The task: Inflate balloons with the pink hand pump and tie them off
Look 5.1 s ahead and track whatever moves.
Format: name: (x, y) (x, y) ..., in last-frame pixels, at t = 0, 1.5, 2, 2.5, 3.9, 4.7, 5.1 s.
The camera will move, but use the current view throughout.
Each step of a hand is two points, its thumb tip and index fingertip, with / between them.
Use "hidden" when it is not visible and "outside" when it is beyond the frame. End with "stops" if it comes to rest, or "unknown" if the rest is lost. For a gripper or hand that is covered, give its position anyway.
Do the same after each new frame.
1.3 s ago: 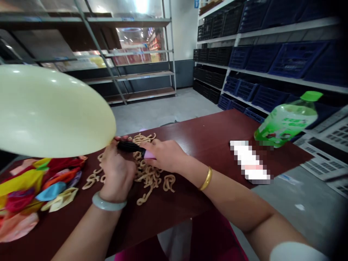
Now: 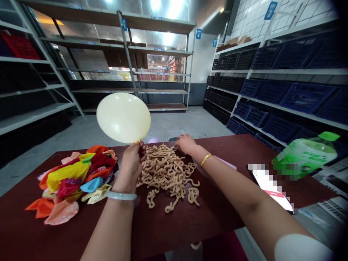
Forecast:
pale cream-yellow balloon: (123, 117) (133, 116) (121, 120) (116, 122) (140, 109) (153, 120) (158, 124)
left hand: (144, 143)/(141, 146) (149, 142)/(148, 148) (145, 143)/(148, 144) (144, 143)/(147, 148) (143, 142)/(138, 149) (156, 146)/(159, 149) (163, 151)/(166, 153)
right hand: (179, 147)/(176, 148) (153, 145)/(147, 150) (149, 148)/(147, 149) (147, 148)/(143, 146) unknown

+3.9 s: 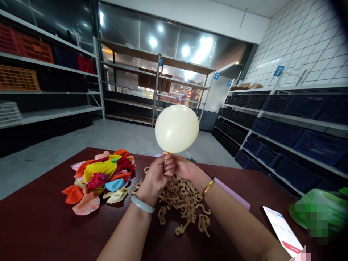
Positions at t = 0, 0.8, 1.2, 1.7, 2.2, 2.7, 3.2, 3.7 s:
pale cream-yellow balloon: (177, 128) (183, 138) (185, 143) (188, 142) (187, 143) (190, 139) (185, 141) (185, 138)
left hand: (172, 154)/(167, 160) (179, 161)/(181, 164) (184, 167)/(186, 169) (187, 165)/(188, 170) (187, 167)/(188, 170) (187, 166)/(189, 169) stops

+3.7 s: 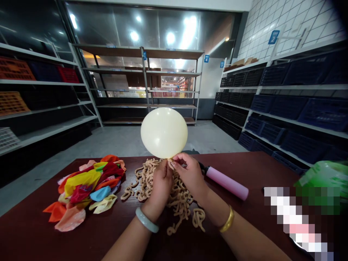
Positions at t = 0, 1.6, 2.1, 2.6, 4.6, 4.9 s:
pale cream-yellow balloon: (164, 133) (161, 130) (161, 133) (176, 136) (155, 151) (155, 151)
light yellow balloon: (103, 204) (103, 204) (103, 204) (103, 204) (133, 174) (170, 157)
left hand: (172, 163)/(176, 164) (170, 161)/(174, 165) (177, 163)/(181, 166) (189, 169)/(185, 178) (125, 159)/(136, 162) (157, 155)/(157, 152)
right hand: (173, 162)/(173, 162) (175, 158)/(176, 160) (179, 156)/(180, 159) (187, 151)/(184, 155) (131, 162)/(135, 165) (159, 153)/(162, 152)

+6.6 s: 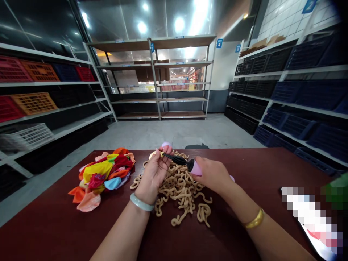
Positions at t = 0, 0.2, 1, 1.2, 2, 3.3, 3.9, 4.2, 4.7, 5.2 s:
pink hand pump: (198, 169) (198, 169) (196, 170) (195, 171) (193, 173) (192, 172) (195, 174) (192, 173) (196, 171) (192, 174)
light yellow balloon: (154, 155) (154, 156) (160, 159) (159, 159) (142, 150) (144, 148) (136, 152) (143, 153) (113, 149) (141, 152)
left hand: (160, 149)/(161, 149) (162, 149)/(164, 149) (174, 153)/(178, 153) (173, 153)/(178, 155) (165, 152)/(166, 156) (169, 151)/(169, 155) (162, 152)/(162, 156) (171, 153)/(172, 158) (144, 146)/(144, 151) (173, 153)/(172, 158)
right hand: (194, 174)/(197, 164) (194, 174)/(197, 165) (191, 176)/(194, 167) (189, 177)/(192, 167) (190, 177)/(193, 170) (188, 178)/(191, 169) (192, 178)/(194, 170) (188, 178)/(191, 169) (193, 177)/(196, 168) (189, 179)/(191, 170)

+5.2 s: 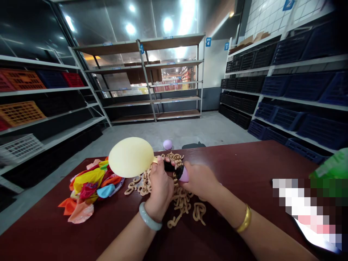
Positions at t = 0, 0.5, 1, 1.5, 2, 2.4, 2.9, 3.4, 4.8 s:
pink hand pump: (186, 174) (191, 171) (187, 173) (191, 168) (186, 170) (192, 167) (188, 172) (191, 168) (187, 173)
light yellow balloon: (131, 157) (103, 153) (128, 160) (96, 162) (126, 160) (99, 164) (127, 161) (96, 164) (126, 158)
left hand: (164, 155)/(164, 160) (137, 150)/(136, 155) (164, 157)/(165, 160) (134, 152)/(136, 156) (161, 158)/(165, 161) (133, 152)/(135, 156) (161, 158)/(166, 162) (135, 151)/(137, 155) (162, 158)/(165, 162)
right hand: (183, 180)/(185, 170) (188, 177)/(191, 168) (184, 178)/(185, 169) (188, 173)/(190, 163) (183, 176)/(186, 168) (189, 172)/(193, 163) (182, 178)/(187, 168) (188, 174)/(191, 165) (184, 179)/(187, 170)

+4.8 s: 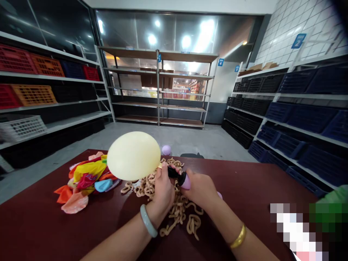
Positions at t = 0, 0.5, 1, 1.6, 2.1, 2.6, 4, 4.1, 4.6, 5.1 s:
pink hand pump: (188, 181) (192, 176) (189, 181) (195, 175) (188, 178) (194, 175) (187, 180) (187, 180) (193, 176) (188, 180)
light yellow balloon: (134, 155) (100, 149) (133, 159) (120, 156) (146, 157) (102, 155) (134, 154) (131, 159) (104, 152) (135, 154)
left hand: (166, 162)/(168, 166) (139, 148)/(139, 152) (168, 162)/(170, 165) (145, 152)/(147, 154) (170, 159)/(173, 163) (145, 150)/(146, 153) (170, 161)/(171, 164) (171, 161)/(172, 164) (145, 150)/(143, 153) (170, 162)/(171, 166)
right hand: (184, 186)/(187, 178) (187, 181)/(192, 173) (183, 185)/(188, 176) (191, 181)/(195, 170) (183, 182)/(188, 171) (189, 180)/(194, 172) (184, 185)/(187, 175) (184, 185)/(187, 176) (189, 181)/(194, 172) (184, 185)/(188, 177)

